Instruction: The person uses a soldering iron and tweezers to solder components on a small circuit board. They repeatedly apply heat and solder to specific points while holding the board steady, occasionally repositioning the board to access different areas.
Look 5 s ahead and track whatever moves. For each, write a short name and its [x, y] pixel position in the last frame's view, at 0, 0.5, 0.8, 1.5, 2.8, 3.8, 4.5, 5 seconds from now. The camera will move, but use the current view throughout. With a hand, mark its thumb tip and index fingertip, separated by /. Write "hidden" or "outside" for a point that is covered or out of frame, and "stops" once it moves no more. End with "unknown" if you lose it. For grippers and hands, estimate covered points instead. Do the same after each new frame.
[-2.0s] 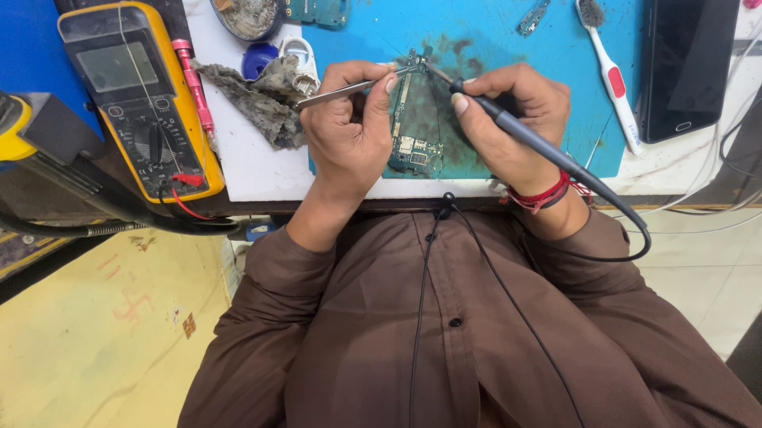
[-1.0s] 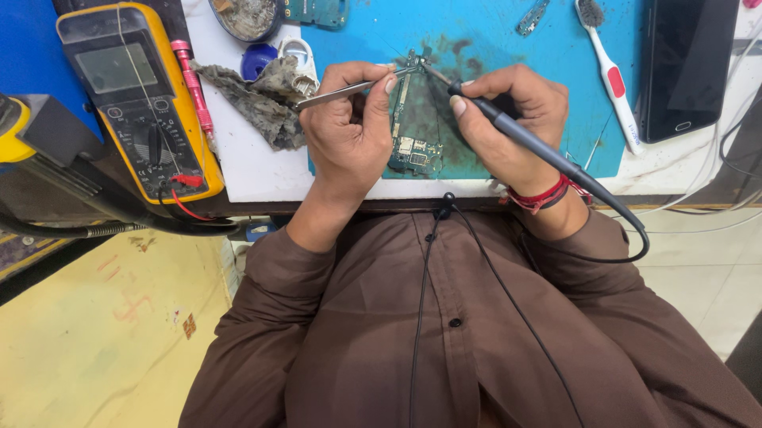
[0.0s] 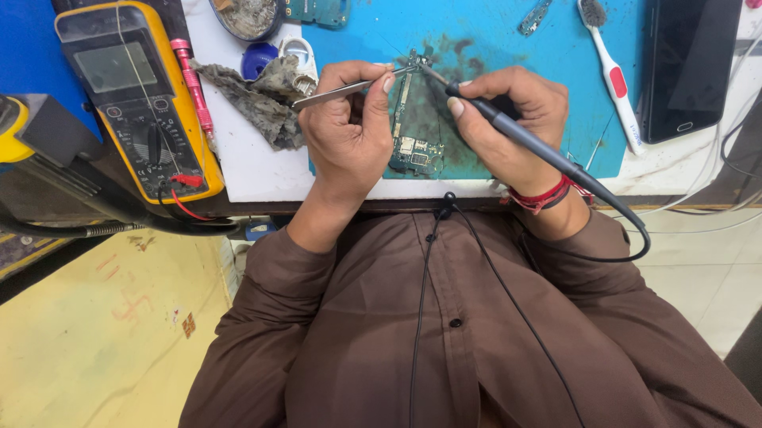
grey soldering iron: [522, 136] [520, 132] [520, 132] [525, 128] [471, 173] [467, 149] [450, 146] [525, 170]
metal tweezers: [352, 88] [352, 88] [352, 88] [348, 89] [347, 160] [338, 159] [331, 169] [366, 134]
green L-shaped circuit board: [408, 137] [408, 137] [408, 137] [408, 137] [408, 137] [422, 126] [410, 122] [419, 116]
left hand: [389, 75]/[381, 72] [388, 74]/[380, 70] [388, 74]/[380, 70] [385, 73]/[375, 73] [378, 149]/[365, 142] [372, 152]/[357, 141] [360, 156]/[342, 148] [403, 128]/[394, 121]
right hand: [457, 101]/[469, 92] [457, 95]/[468, 86] [456, 96]/[468, 87] [465, 90]/[477, 78] [444, 156]/[451, 125] [416, 156]/[460, 96] [447, 127]/[426, 91] [496, 138]/[497, 108]

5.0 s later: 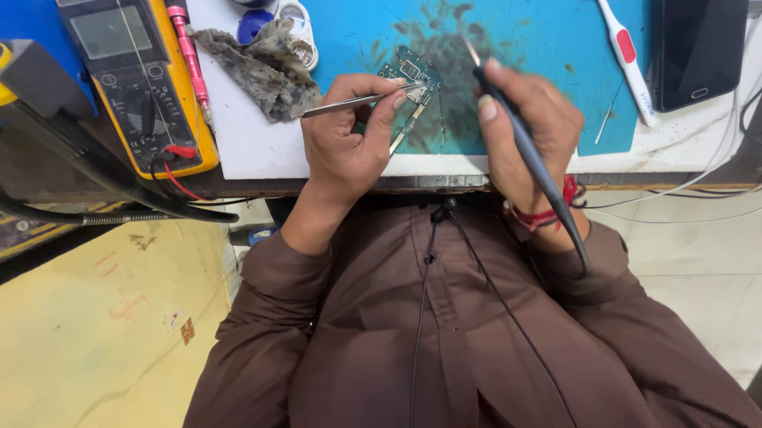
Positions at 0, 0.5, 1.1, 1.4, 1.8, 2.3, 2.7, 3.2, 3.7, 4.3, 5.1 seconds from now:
grey soldering iron: [522, 138] [506, 180] [499, 177] stops
right hand: [492, 105]/[494, 73] [464, 142]/[481, 141] [452, 140]/[472, 134] stops

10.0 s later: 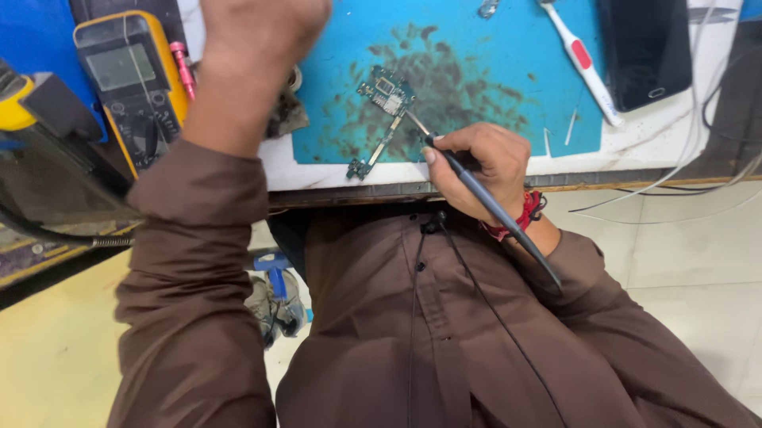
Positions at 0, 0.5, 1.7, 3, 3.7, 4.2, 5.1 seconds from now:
metal tweezers: hidden hidden [349, 151] hidden [327, 119] [335, 118] [336, 117]

